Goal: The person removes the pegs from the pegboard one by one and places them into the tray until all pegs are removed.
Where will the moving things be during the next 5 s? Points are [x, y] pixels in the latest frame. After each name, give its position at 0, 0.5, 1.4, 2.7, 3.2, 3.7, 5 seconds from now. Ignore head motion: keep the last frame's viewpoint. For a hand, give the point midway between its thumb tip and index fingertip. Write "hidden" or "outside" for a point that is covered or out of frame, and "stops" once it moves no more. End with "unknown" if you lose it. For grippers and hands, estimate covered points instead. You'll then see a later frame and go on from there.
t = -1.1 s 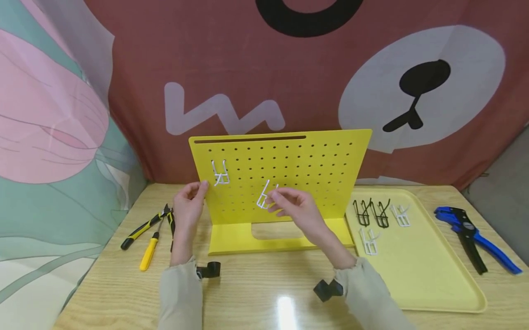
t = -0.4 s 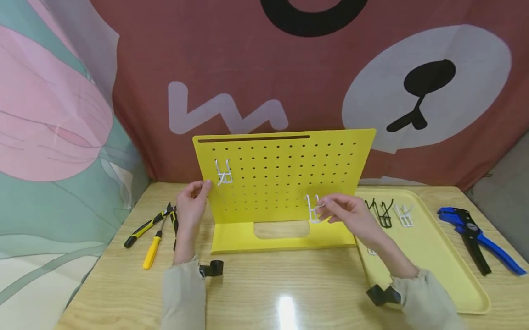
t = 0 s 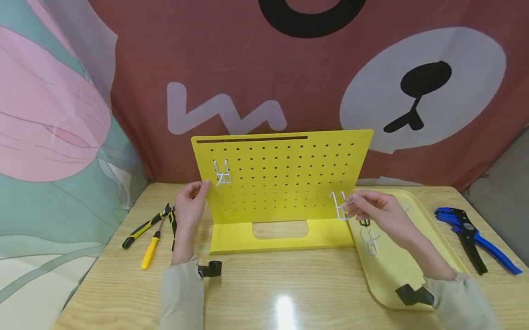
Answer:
white wire peg hook: [341, 207] [381, 211] [391, 242] stops
right hand: [352, 201] [391, 203] [401, 229] [336, 202] [262, 206] [226, 190] [214, 188]

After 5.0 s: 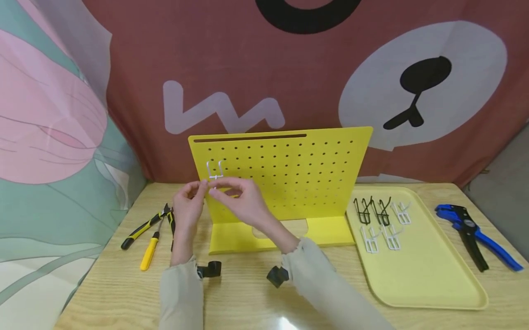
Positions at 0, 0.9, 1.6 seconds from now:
white wire peg hook: [215, 173] [261, 216] [347, 202]
right hand: [212, 188] [269, 205] [355, 196]

